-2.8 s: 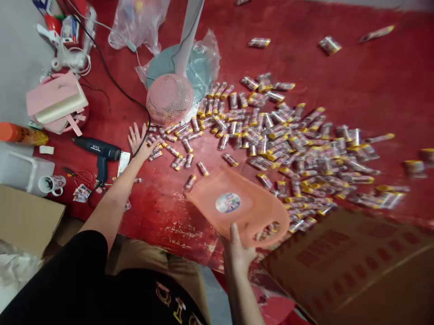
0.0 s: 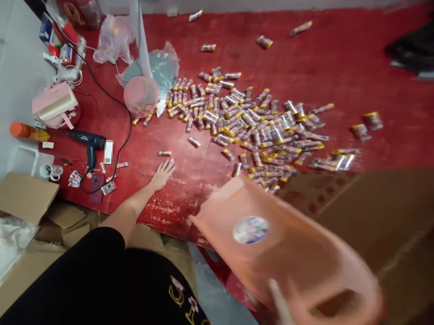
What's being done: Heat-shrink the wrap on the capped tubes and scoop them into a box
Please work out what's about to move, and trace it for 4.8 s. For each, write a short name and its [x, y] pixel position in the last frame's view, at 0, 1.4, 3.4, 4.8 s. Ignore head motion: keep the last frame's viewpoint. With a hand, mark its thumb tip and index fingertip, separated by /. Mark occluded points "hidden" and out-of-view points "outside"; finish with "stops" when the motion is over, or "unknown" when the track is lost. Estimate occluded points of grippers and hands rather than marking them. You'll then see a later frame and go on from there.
orange plastic dustpan: hidden [200, 165] [138, 136] [138, 136]
pink mesh basket: [141, 95] [141, 95] [128, 90] [103, 115]
handful of yellow-capped tubes: hidden [144, 121] [110, 137] [143, 157]
left hand: [169, 175]/[176, 167] [148, 126]/[140, 119] [118, 134]/[112, 138] [147, 157]/[142, 153]

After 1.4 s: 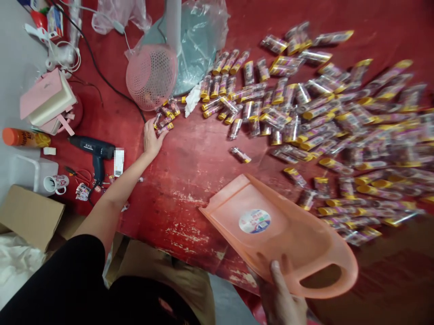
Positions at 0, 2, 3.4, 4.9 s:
orange plastic dustpan: [278, 235] [264, 223] stops
pink mesh basket: [151, 77] [134, 75] [100, 113] [100, 113]
handful of yellow-capped tubes: [163, 122] [116, 151] [160, 171] [140, 175]
yellow-capped tube: hidden hidden [141, 105] [110, 120]
left hand: [168, 129]/[157, 118] [127, 146]/[119, 151] [166, 172]/[159, 166] [145, 170]/[142, 172]
right hand: [270, 258]/[285, 253] [131, 82]/[131, 77] unknown

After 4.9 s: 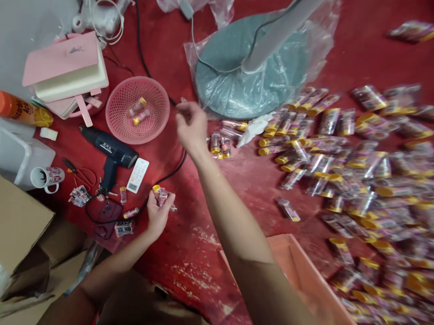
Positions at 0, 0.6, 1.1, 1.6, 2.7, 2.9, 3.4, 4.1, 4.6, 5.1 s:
orange plastic dustpan: [295, 280] [295, 280] [295, 280] [295, 280] [295, 280] [295, 280] [295, 280] [295, 280] [295, 280] outside
handful of yellow-capped tubes: [163, 197] [177, 183] [205, 140] [130, 98] [197, 246] outside hidden hidden hidden hidden
small bunch of yellow-capped tubes: [220, 144] [220, 144] [223, 142] [150, 96] [143, 108] stops
yellow-capped tube: [141, 116] [149, 105] [149, 105] hidden hidden hidden hidden hidden hidden hidden
left hand: [172, 194]/[165, 194] [191, 184]/[181, 182] [212, 148]/[209, 136] [151, 102]/[133, 96] [217, 258]/[205, 244] outside unknown
right hand: [164, 110]/[169, 104] [237, 125]/[246, 119] [216, 145]/[222, 135] [143, 98]/[152, 77] outside/[248, 293] outside unknown

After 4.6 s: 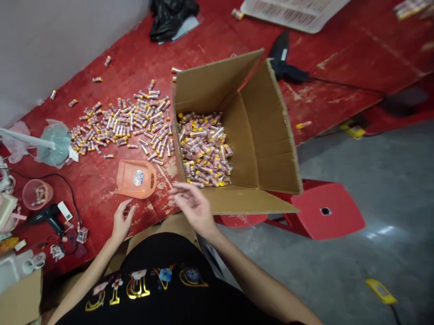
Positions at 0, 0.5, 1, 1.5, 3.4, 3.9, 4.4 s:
orange plastic dustpan: [137, 179] [137, 183] [162, 205] [145, 151] hidden hidden hidden
batch of yellow-capped tubes: hidden [126, 139] [126, 139] [141, 144] [205, 160] hidden hidden
left hand: [135, 206]/[134, 201] [117, 206]/[119, 204] [118, 151]/[109, 142] [135, 131]/[126, 123] [208, 151]/[208, 134] [150, 172]/[153, 165] [91, 145]/[79, 139]
right hand: [176, 198]/[174, 187] [141, 181]/[147, 178] [161, 210]/[170, 207] [144, 154]/[151, 157] unknown

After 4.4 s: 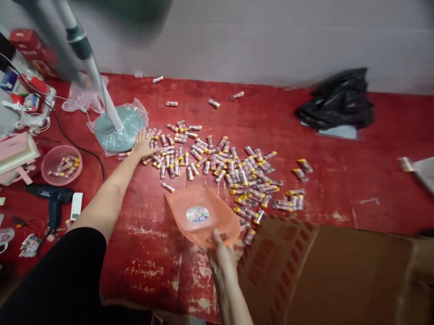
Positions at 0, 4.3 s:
batch of yellow-capped tubes: [234, 170] [246, 172]
left hand: [163, 151]/[154, 131] [236, 171]/[228, 154]

